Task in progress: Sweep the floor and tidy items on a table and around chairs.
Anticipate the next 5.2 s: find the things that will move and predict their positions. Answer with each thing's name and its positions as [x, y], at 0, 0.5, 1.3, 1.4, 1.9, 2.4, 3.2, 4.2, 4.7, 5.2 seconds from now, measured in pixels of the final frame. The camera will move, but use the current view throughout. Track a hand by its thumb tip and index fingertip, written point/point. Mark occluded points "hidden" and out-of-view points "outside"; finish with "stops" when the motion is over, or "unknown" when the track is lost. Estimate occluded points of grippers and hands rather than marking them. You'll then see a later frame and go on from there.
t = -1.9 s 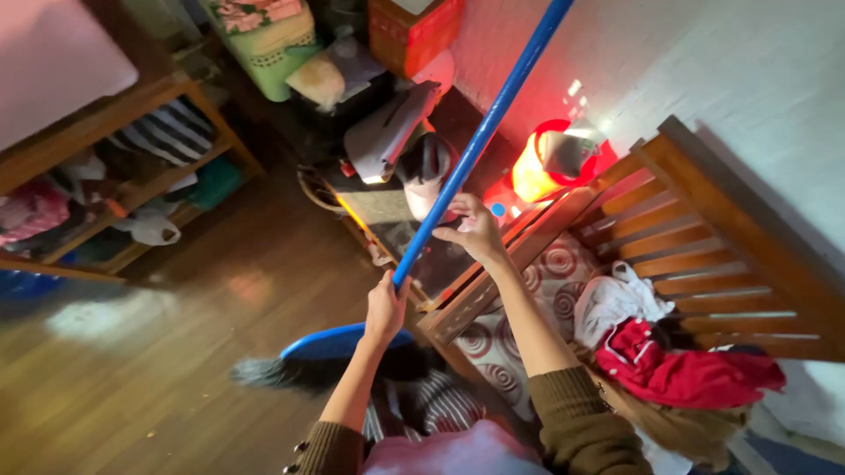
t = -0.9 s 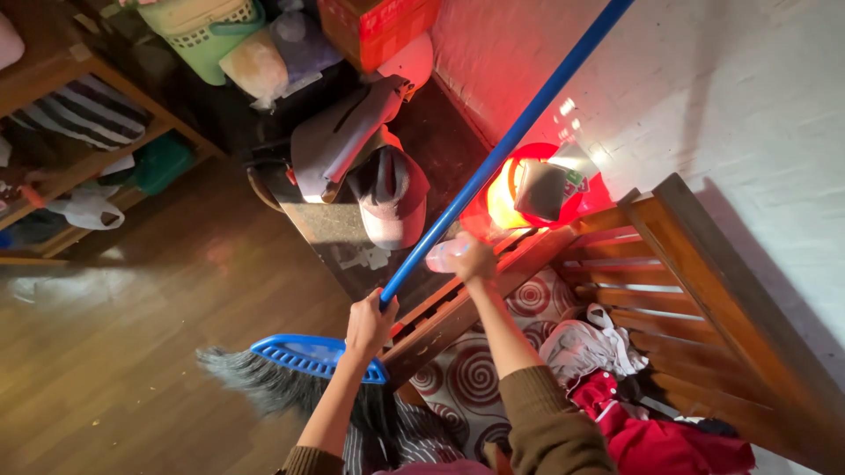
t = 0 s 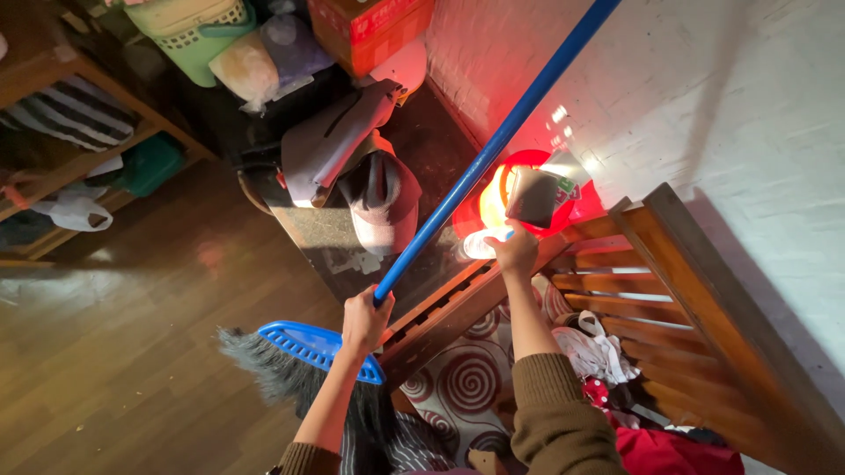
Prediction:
blue broom with grey bristles: [393, 274] [348, 272] [277, 243] [278, 241] [288, 239] [324, 270] [455, 371] [507, 394] [416, 360] [296, 319]
grey-lilac zippered bag: [333, 142] [333, 142] [317, 144] [312, 142] [329, 138] [382, 216] [532, 446] [564, 397] [590, 371] [590, 371]
left hand: [391, 292]/[387, 296] [349, 286]/[348, 291] [273, 260]/[276, 271] [274, 257]/[277, 268] [283, 256]/[283, 260] [319, 288]/[318, 293] [450, 394]/[442, 392] [502, 416]/[494, 421] [417, 382]/[413, 382] [301, 339]/[308, 353]
right hand: [484, 237]/[506, 220] [429, 200]/[433, 197] [332, 156]/[337, 162] [327, 154]/[330, 159] [364, 140]/[343, 142] [407, 226]/[415, 222] outside/[574, 459] [579, 408]/[594, 395] [470, 302]/[485, 282] [374, 212]/[413, 198]

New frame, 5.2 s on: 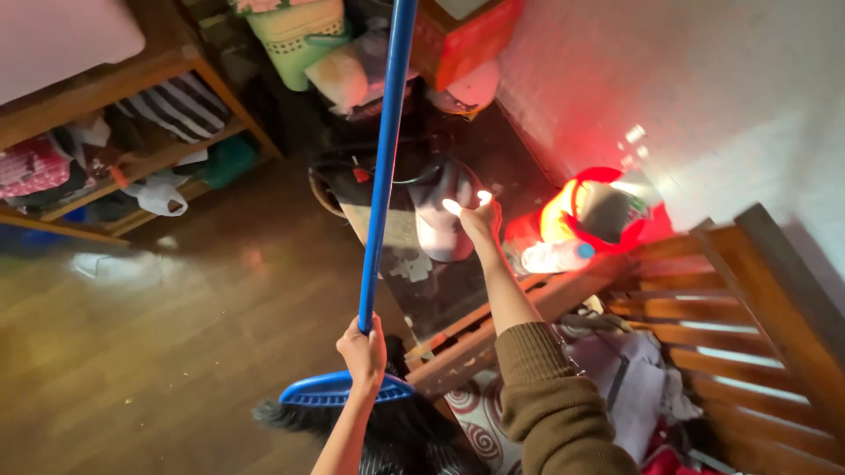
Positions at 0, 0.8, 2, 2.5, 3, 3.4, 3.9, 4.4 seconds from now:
blue broom with grey bristles: [368, 293] [377, 258] [545, 402] [580, 441] [487, 423] [436, 397] [530, 359] [400, 350]
stack of pink and dark caps: [445, 214] [448, 230] [590, 404] [610, 415] stops
left hand: [372, 312]/[376, 326] [375, 276]/[375, 280] [534, 427]/[528, 414] [563, 462]/[552, 457] [481, 414]/[470, 400] [437, 401]/[431, 387] [446, 362]/[446, 340] [355, 330]/[352, 325]
right hand: [446, 203]/[481, 195] [444, 212]/[469, 194] [634, 413]/[645, 407] outside [508, 399]/[511, 398] [445, 419]/[449, 396] [502, 351]/[508, 336] [378, 346]/[363, 317]

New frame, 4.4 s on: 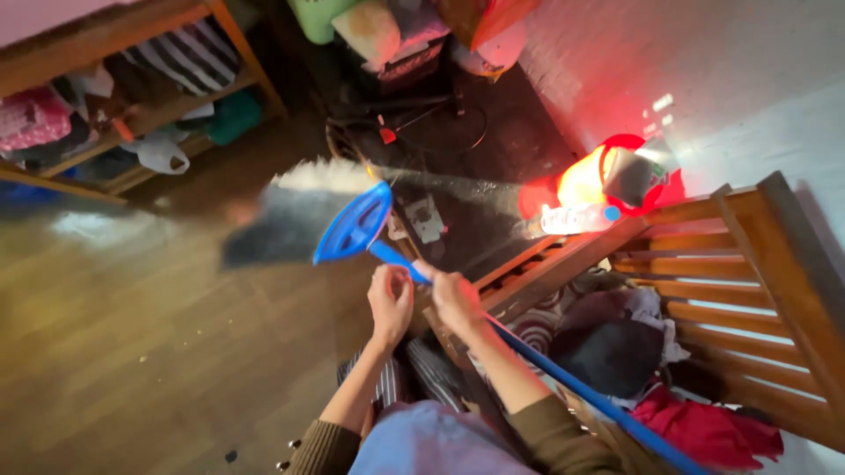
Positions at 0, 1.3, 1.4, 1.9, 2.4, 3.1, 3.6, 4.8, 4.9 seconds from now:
blue broom with grey bristles: [449, 296] [511, 351] [480, 364] [556, 319] [467, 349] [481, 366] [490, 364] [542, 200] [542, 193]
left hand: [406, 278]/[404, 273] [428, 318]/[426, 313] [429, 321]/[428, 317] [436, 347]/[435, 343] [400, 370]/[402, 366] [394, 382]/[397, 378] [412, 374]/[414, 370] [415, 192]/[407, 173] [408, 174]/[397, 146]
right hand: [428, 292]/[413, 266] [490, 344]/[488, 324] [453, 356]/[447, 336] [539, 312]/[538, 289] [442, 347]/[437, 334] [456, 363]/[444, 348] [472, 364]/[467, 340] [526, 181]/[529, 188] [529, 177]/[529, 180]

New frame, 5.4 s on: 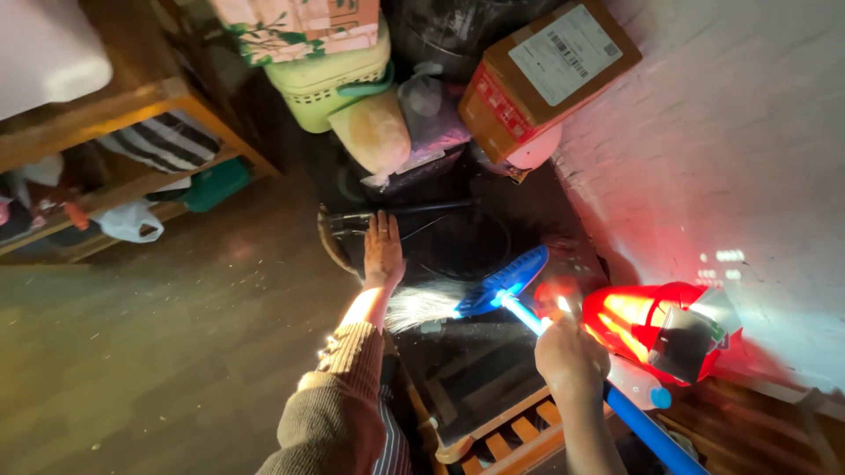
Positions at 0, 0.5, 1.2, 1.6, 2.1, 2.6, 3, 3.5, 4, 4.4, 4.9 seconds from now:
blue broom with grey bristles: [565, 348] [555, 324] [552, 305] [547, 341] [574, 352] [526, 420] [505, 412] [559, 387] [479, 426] [559, 444] [558, 429]
black bicycle pump with hose: [403, 211] [415, 228] [431, 250] [443, 283] [390, 413] outside outside outside outside outside outside
left hand: [403, 256]/[390, 213] [409, 258]/[397, 214] [420, 273]/[413, 249] [447, 316]/[416, 298] [399, 450]/[386, 425] outside outside outside outside outside outside
right hand: [556, 332]/[564, 332] [543, 308]/[549, 310] [537, 293]/[540, 295] [534, 324]/[536, 327] [566, 330]/[569, 329] [496, 409]/[495, 386] [489, 397]/[483, 378] [542, 375]/[543, 363] [460, 408]/[458, 392] [545, 426]/[548, 417] [543, 417]/[549, 394]

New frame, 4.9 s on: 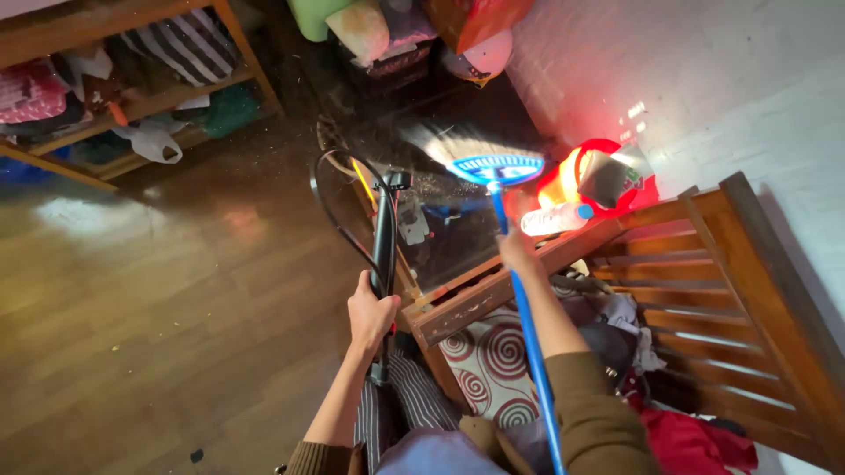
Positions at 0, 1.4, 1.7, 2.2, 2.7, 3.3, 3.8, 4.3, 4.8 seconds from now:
blue broom with grey bristles: [510, 247] [530, 250] [508, 241] [429, 273] [455, 311] [509, 309] [452, 331] [435, 408] [494, 342]
black bicycle pump with hose: [383, 261] [375, 264] [359, 274] [334, 290] [355, 299] [358, 324] [363, 324] [367, 325] [365, 336]
left hand: [392, 297]/[378, 278] [387, 299]/[375, 286] [373, 312]/[359, 296] [351, 322]/[337, 313] [372, 333]/[360, 323] [370, 358]/[359, 342] [375, 357]/[363, 339] [379, 362]/[370, 347] [377, 369]/[366, 351]
right hand: [496, 234]/[503, 223] [521, 241]/[521, 232] [496, 228]/[496, 227] [424, 260]/[423, 266] [448, 285]/[441, 304] [491, 296]/[492, 289] [437, 315]/[435, 301] [420, 398]/[411, 379] [485, 328]/[488, 326]

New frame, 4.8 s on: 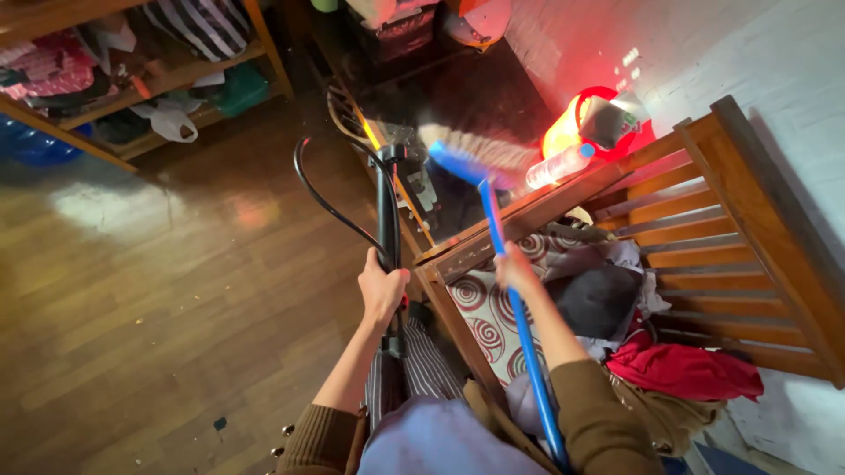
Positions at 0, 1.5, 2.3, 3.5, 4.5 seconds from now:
blue broom with grey bristles: [506, 268] [474, 301] [471, 199] [372, 124] [386, 117]
black bicycle pump with hose: [388, 243] [400, 241] [335, 213] [311, 119] [320, 121]
left hand: [400, 272]/[389, 258] [416, 271]/[405, 260] [360, 238]/[345, 229] [339, 131]/[324, 128] [347, 141]/[333, 135]
right hand: [496, 256]/[499, 253] [462, 292]/[461, 292] [457, 190]/[461, 182] [357, 118]/[354, 114] [369, 114]/[360, 107]

